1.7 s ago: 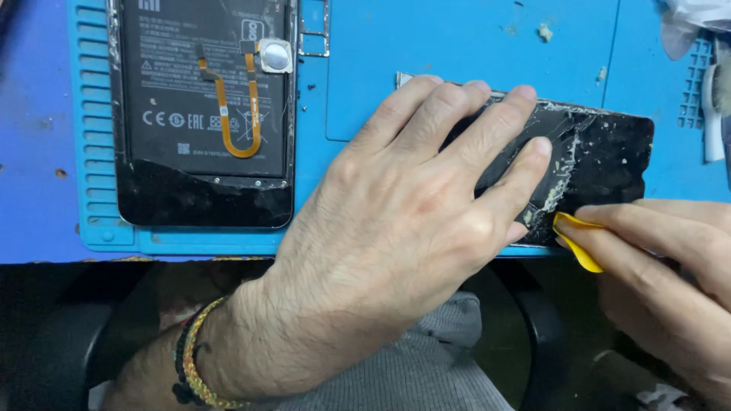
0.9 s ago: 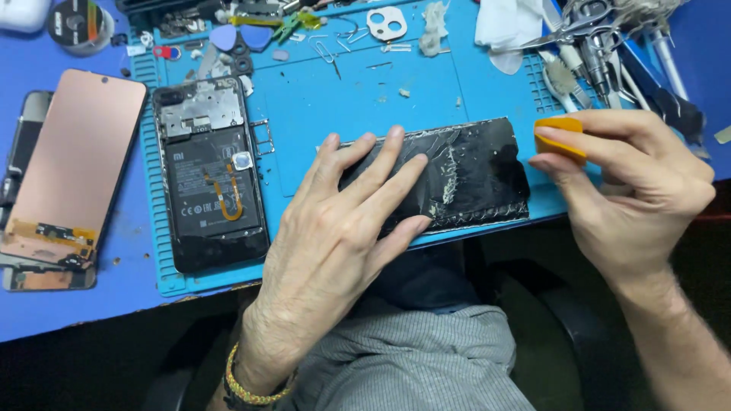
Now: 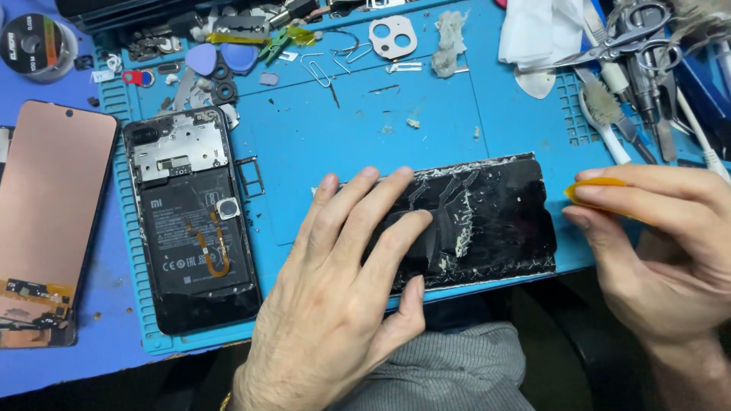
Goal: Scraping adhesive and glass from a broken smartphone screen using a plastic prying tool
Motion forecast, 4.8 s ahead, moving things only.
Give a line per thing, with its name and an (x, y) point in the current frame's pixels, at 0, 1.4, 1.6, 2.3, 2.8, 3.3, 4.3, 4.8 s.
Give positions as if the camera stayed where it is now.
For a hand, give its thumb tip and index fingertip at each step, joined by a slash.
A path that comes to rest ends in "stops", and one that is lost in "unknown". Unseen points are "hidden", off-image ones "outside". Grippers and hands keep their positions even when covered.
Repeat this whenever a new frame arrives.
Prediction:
yellow plastic prying pick: (594, 191) (471, 212) (480, 213) (461, 208) (469, 210) (493, 206) (487, 210) (523, 249)
left hand: (417, 279)/(424, 218) (433, 286)/(408, 197) (432, 284)/(407, 196) (433, 280)/(404, 195) (433, 285)/(399, 195) (431, 281)/(402, 196) (433, 287)/(405, 197) (425, 287)/(419, 219)
right hand: (571, 198)/(589, 192) (504, 229)/(460, 190) (541, 211)/(490, 189) (482, 228)/(442, 186) (488, 228)/(456, 193) (515, 285)/(476, 191) (521, 216)/(467, 194) (529, 249)/(505, 219)

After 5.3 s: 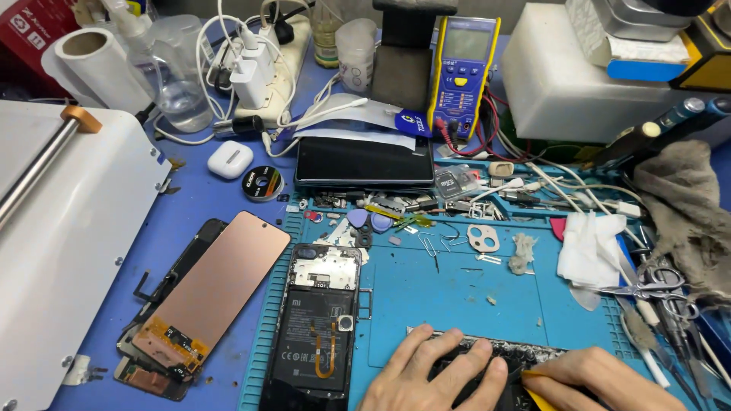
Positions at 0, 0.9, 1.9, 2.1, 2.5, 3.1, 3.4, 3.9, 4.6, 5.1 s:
yellow plastic prying pick: (537, 390) (537, 382) (549, 386) (541, 383) (545, 383) (540, 378) (542, 378) (552, 382) (538, 378) (547, 381)
left hand: (504, 403)/(508, 356) outside/(502, 361) outside/(498, 356) outside/(497, 356) outside/(496, 354) outside/(495, 355) outside/(495, 355) outside/(493, 355) outside/(496, 355) outside/(494, 354)
right hand: (540, 381)/(523, 392) (560, 405)/(534, 375) (563, 395)/(531, 366) (567, 396)/(530, 364) (563, 399)/(530, 362) (561, 396)/(530, 360) (561, 393)/(529, 359) (571, 393)/(534, 360) (560, 395)/(529, 357) (563, 397)/(534, 362)

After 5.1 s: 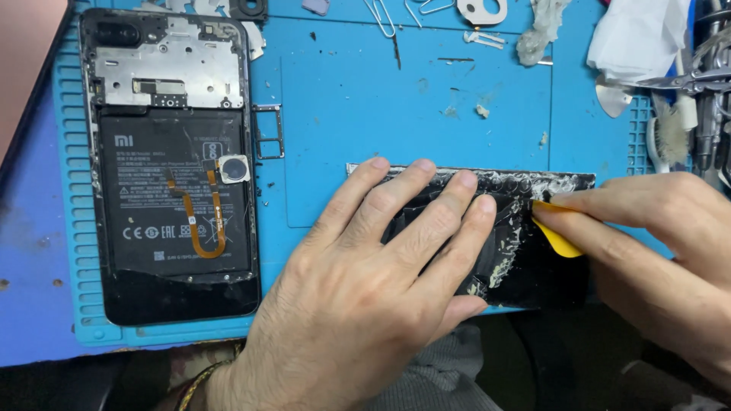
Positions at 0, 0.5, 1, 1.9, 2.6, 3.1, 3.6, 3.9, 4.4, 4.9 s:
yellow plastic prying pick: (556, 231) (558, 235) (519, 236) (517, 234) (543, 231) (524, 229) (518, 226) (520, 222) (527, 229) (541, 238)
left hand: (476, 307)/(485, 201) (475, 309)/(484, 202) (474, 307)/(480, 203) (470, 310)/(479, 203) (471, 303)/(469, 237) stops
right hand: (577, 250)/(541, 205) (593, 252)/(540, 204) (551, 266)/(508, 213) (542, 261)/(509, 208) (557, 256)/(521, 202) (550, 266)/(516, 204) (548, 256)/(509, 203) (551, 248)/(511, 199) (547, 258)/(514, 202) (560, 251)/(523, 210)

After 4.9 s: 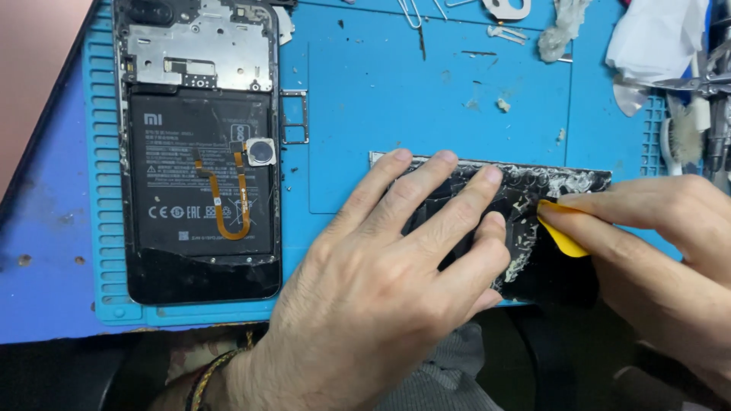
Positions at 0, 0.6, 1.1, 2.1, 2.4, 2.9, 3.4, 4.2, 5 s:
yellow plastic prying pick: (562, 229) (555, 229) (543, 231) (540, 228) (541, 232) (546, 241) (526, 245) (517, 242) (530, 241)
left hand: (489, 293)/(490, 227) (491, 294)/(488, 227) (490, 295)/(487, 227) (487, 298)/(483, 243) (485, 299)/(476, 250) stops
right hand: (581, 243)/(544, 201) (572, 250)/(539, 200) (566, 254)/(532, 203) (564, 266)/(526, 206) (562, 266)/(528, 207) (572, 273)/(531, 214) (556, 277)/(523, 216) (542, 285)/(515, 225) (550, 277)/(520, 217)

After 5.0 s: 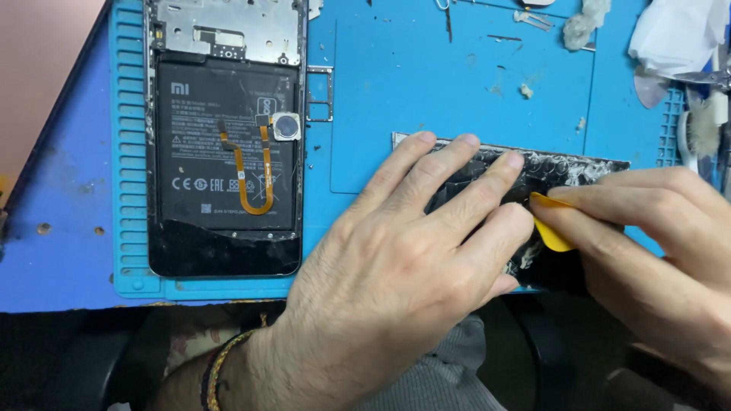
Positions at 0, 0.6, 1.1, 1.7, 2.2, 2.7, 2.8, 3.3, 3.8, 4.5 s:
yellow plastic prying pick: (552, 224) (549, 223) (567, 231) (561, 228) (558, 232) (539, 237) (555, 237) (539, 240) (556, 234) (539, 237)
left hand: (503, 285)/(503, 230) (506, 285)/(504, 229) (506, 284)/(505, 227) (505, 285)/(503, 228) (505, 285)/(503, 229) (509, 287)/(508, 225) (505, 286)/(503, 230) (511, 289)/(507, 224) (511, 286)/(508, 231) (514, 290)/(512, 217)
right hand: (571, 259)/(541, 200) (576, 259)/(539, 206) (585, 249)/(551, 204) (574, 259)/(543, 204) (580, 259)/(542, 206) (563, 265)/(535, 219) (575, 261)/(540, 212) (566, 275)/(536, 221) (582, 258)/(541, 211) (571, 257)/(535, 215)

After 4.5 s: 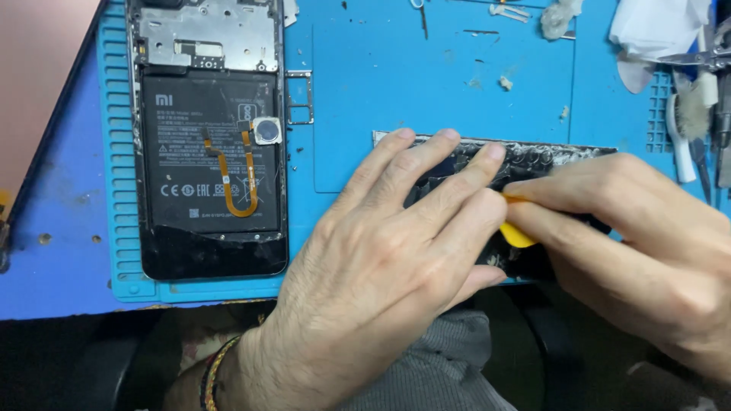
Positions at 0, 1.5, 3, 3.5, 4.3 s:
yellow plastic prying pick: (516, 225) (669, 186) (666, 185) (677, 187) (682, 188)
left hand: (497, 280)/(488, 206) (616, 332)/(566, 206) (608, 321)/(543, 213) (552, 299)/(557, 201) (563, 300)/(503, 231)
right hand: (547, 244)/(512, 204) (652, 211)/(645, 175) (649, 208)/(644, 176) (670, 202)/(661, 176) (672, 202)/(666, 176)

